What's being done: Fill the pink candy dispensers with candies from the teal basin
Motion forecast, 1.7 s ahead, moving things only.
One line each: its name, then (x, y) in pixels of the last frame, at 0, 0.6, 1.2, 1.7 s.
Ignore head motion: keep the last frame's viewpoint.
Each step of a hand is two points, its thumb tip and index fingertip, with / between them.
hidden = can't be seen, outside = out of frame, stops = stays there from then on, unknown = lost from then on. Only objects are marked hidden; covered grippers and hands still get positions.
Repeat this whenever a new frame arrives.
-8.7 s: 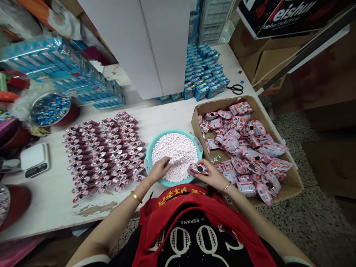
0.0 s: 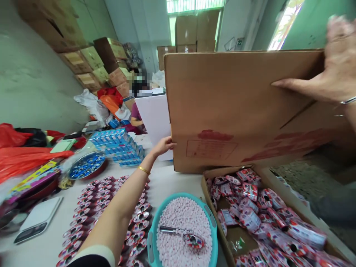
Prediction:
large flattened cardboard box: (267, 111) (255, 124) (210, 124) (187, 124)
left hand: (177, 145)/(177, 142) (170, 147)/(170, 146) (138, 151)/(140, 149) (130, 148)/(131, 146)
right hand: (285, 84)/(336, 15) (248, 91)/(265, 73) (182, 102)/(202, 83) (155, 104)/(177, 85)

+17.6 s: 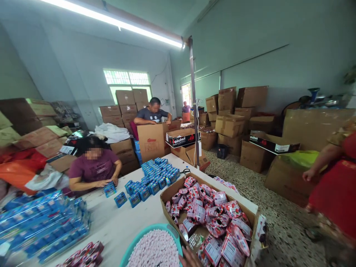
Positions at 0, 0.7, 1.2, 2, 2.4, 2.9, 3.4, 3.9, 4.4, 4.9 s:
metal scoop: hidden hidden hidden outside outside outside (152, 260) (150, 259) outside outside
pink candy dispenser: hidden hidden (182, 246) (184, 258) (183, 261) (187, 244) (181, 254) outside outside outside

